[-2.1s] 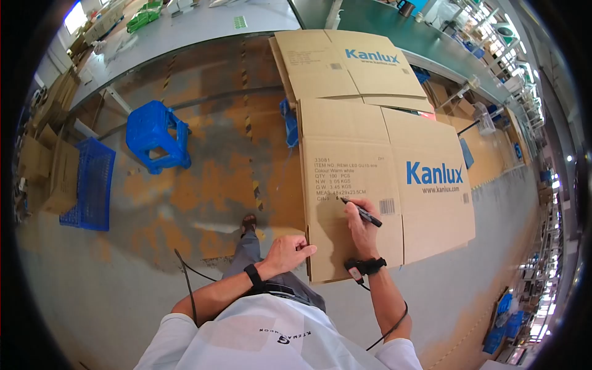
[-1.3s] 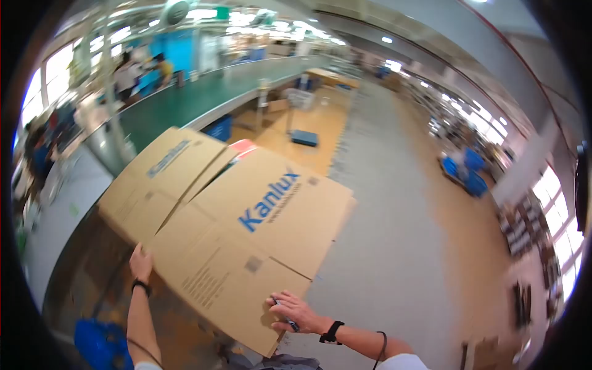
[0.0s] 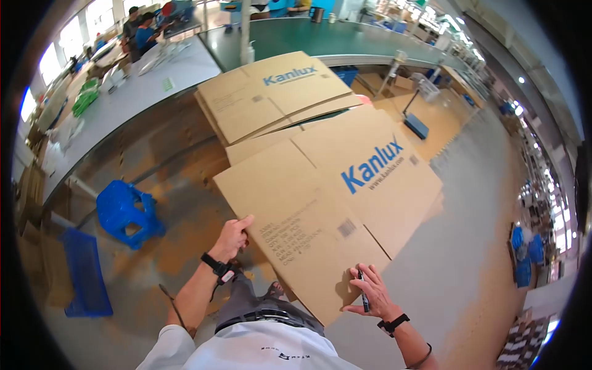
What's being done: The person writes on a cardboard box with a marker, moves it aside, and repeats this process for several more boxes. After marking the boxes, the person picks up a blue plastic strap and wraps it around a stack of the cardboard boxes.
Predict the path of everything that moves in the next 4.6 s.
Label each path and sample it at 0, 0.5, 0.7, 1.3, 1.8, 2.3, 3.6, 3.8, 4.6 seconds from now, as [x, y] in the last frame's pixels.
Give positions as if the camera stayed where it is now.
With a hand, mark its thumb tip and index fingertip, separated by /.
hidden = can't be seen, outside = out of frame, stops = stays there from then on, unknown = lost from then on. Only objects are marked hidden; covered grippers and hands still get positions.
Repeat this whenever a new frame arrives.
black marker pen: [364, 290] [399, 268] [404, 270] [532, 242] [447, 261] [334, 237] [344, 236] [372, 266] [308, 276]
flattened Kanlux cardboard box: [333, 203] [337, 215] [325, 223] [460, 95] [365, 193] [350, 205] [343, 198] [345, 192] [258, 72]
left hand: [251, 217]/[251, 229] [220, 187]/[225, 196] [184, 183]/[206, 207] [238, 225]/[250, 235] [266, 259]/[274, 264] [285, 277]/[280, 286] [289, 276]/[290, 281] [297, 253]/[301, 252] [233, 106]/[237, 107]
right hand: [346, 309]/[354, 283] [392, 265]/[394, 259] [390, 263]/[395, 260] [519, 215]/[535, 203] [451, 247]/[439, 250] [323, 232]/[321, 228] [330, 230]/[331, 229] [360, 259]/[363, 257] [297, 266]/[302, 266]

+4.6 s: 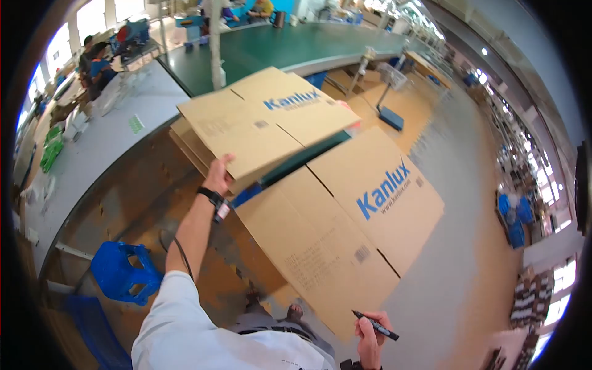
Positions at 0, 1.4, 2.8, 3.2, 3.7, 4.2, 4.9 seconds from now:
black marker pen: [376, 326] [341, 279] [435, 268] [513, 240] [466, 266] [412, 286] [345, 289]
flattened Kanlux cardboard box: [268, 118] [272, 141] stops
flattened Kanlux cardboard box: [347, 222] [356, 245] [360, 250] [445, 93] [406, 194] [370, 249] [360, 246]
left hand: [233, 154]/[236, 153] [326, 318]/[320, 323] outside [317, 319]/[322, 316] [358, 324]/[351, 316] [324, 317]/[326, 323] [324, 318]/[325, 318]
right hand: [364, 320]/[367, 318] [329, 281]/[331, 278] [423, 267]/[428, 259] [510, 223]/[510, 210] [459, 269]/[455, 258] [410, 281]/[403, 278] [333, 290]/[333, 286]

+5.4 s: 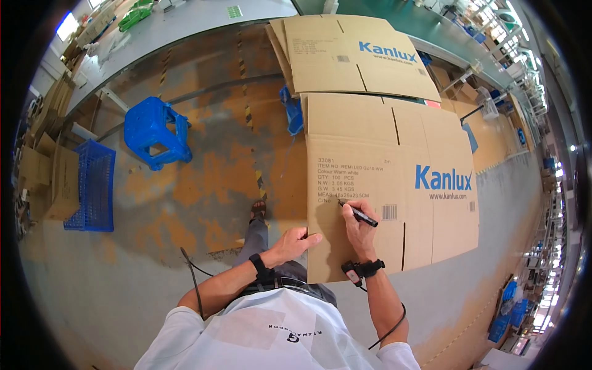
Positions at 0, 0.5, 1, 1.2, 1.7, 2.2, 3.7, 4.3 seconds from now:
black marker pen: [359, 214] [424, 265] [398, 258] [384, 256] [392, 222] [367, 208] [413, 267] [510, 258]
flattened Kanlux cardboard box: [395, 185] [411, 172] [386, 67] [362, 38] [356, 51] stops
flattened Kanlux cardboard box: [391, 174] [391, 174] [391, 174] [391, 174] [391, 174] [391, 174] [399, 164] [426, 201]
left hand: [320, 237]/[319, 242] [337, 221]/[340, 219] [320, 67]/[328, 68] [314, 46]/[318, 48] [288, 116]/[282, 125] [322, 233]/[312, 236] [316, 230]/[307, 242] [304, 196]/[317, 202]
right hand: [348, 205]/[349, 206] [417, 254]/[416, 254] [392, 244]/[390, 247] [379, 241]/[380, 243] [384, 212]/[385, 210] [356, 202]/[356, 202] [390, 274]/[410, 252] [516, 226]/[516, 226]

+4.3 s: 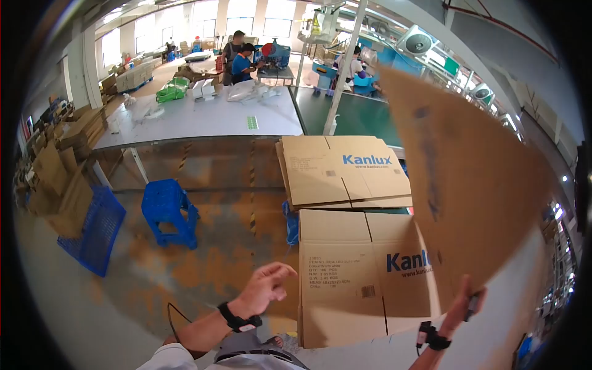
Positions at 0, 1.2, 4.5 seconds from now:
black marker pen: [471, 306] [347, 300] [361, 328]
flattened Kanlux cardboard box: [370, 273] [371, 275] [318, 163]
left hand: [285, 269]/[294, 274] [303, 314]/[298, 323] [301, 303]/[295, 305]
right hand: [469, 279]/[471, 280] [338, 295]/[339, 292] [353, 320]/[365, 309]

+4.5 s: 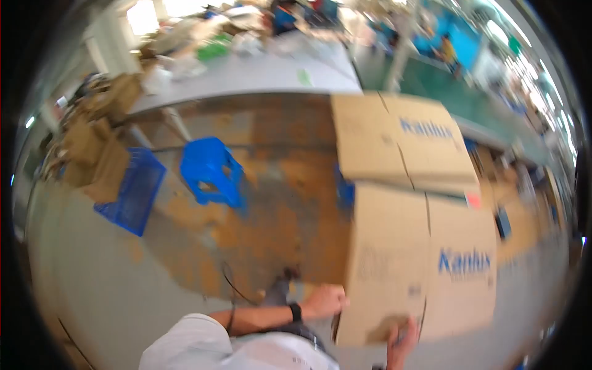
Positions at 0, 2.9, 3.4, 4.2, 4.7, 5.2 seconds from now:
black marker pen: [401, 337] hidden hidden [366, 289] [387, 290] [378, 280]
flattened Kanlux cardboard box: [421, 264] hidden hidden [400, 246] [413, 261] [413, 262]

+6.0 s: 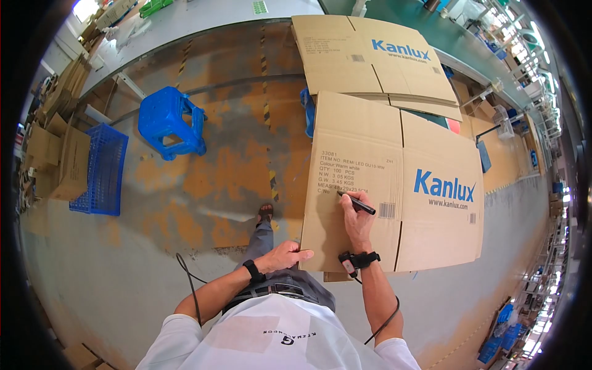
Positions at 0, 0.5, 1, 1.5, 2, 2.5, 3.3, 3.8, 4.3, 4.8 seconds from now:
black marker pen: [358, 203] [401, 246] [462, 280] [514, 318] [424, 305] [386, 223] [375, 213] [401, 230] [387, 268] [361, 248]
flattened Kanlux cardboard box: [398, 185] [411, 192] [468, 217] [570, 230] [437, 219] [418, 202] [415, 197] [414, 196] [431, 171] [385, 36]
left hand: [312, 253]/[303, 262] [310, 254]/[310, 258] [230, 193]/[261, 222] [349, 231]/[355, 236] [329, 249]/[328, 251] [325, 244]/[317, 254] [325, 244]/[318, 253] [331, 254]/[327, 256] [357, 200]/[365, 197] [338, 65]/[343, 65]
right hand: [346, 195]/[346, 198] [389, 239]/[393, 228] [454, 277]/[467, 270] [530, 298]/[532, 292] [431, 291]/[422, 289] [378, 218]/[377, 214] [365, 204]/[364, 206] [394, 218]/[391, 218] [392, 284]/[382, 277] [353, 234]/[349, 229]

